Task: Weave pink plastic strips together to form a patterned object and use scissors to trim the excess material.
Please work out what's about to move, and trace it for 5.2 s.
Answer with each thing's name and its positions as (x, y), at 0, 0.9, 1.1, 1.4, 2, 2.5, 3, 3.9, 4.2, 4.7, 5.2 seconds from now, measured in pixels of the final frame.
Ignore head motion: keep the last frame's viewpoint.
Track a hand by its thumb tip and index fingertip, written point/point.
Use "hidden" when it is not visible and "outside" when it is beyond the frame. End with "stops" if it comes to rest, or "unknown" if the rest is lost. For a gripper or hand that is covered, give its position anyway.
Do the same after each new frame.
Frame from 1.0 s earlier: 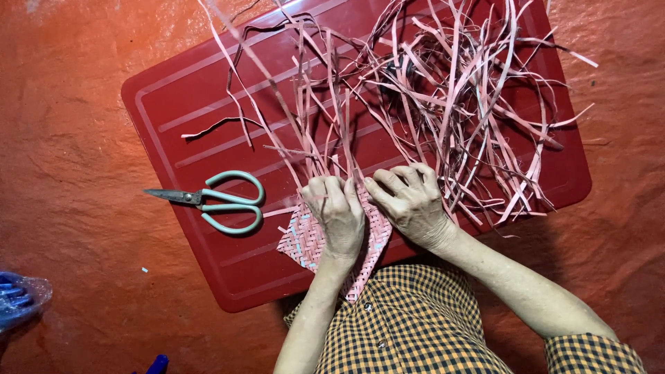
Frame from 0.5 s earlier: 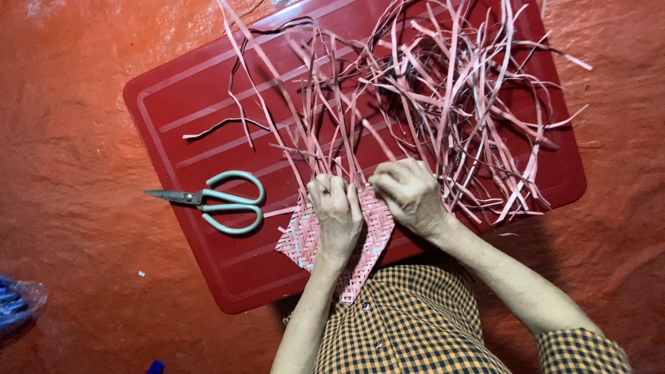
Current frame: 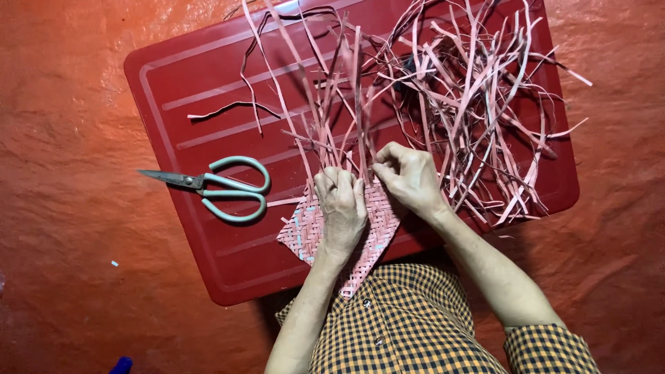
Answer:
pink woven piece with loose strip ends: (341, 226) (339, 232) (343, 233) (346, 235) (349, 232) (349, 232) (354, 230) (349, 233) stops
left hand: (361, 179)/(356, 194) (331, 189)/(331, 177) (356, 220)/(353, 198) (316, 180)/(318, 169) (355, 181)/(352, 177) (349, 184)/(349, 182) (360, 173)/(354, 176) (358, 188)/(352, 178) (357, 196)/(350, 188) (366, 192)/(355, 189) (353, 187)/(348, 189)
right hand: (375, 169)/(375, 165) (357, 195)/(354, 183) (363, 186)/(364, 187) (370, 179)/(367, 183) (372, 177)/(370, 182) (371, 176)/(366, 181) (377, 177)/(368, 179) (369, 178)/(363, 180) stops

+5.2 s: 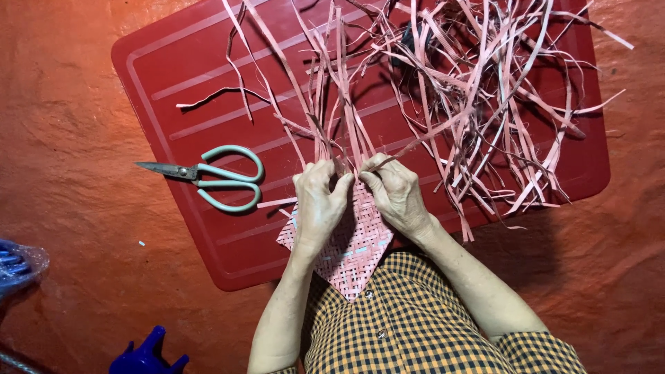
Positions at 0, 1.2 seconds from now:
left hand: (349, 180)/(343, 183) (350, 166)/(341, 133)
right hand: (362, 170)/(361, 174) (365, 166)/(358, 158)

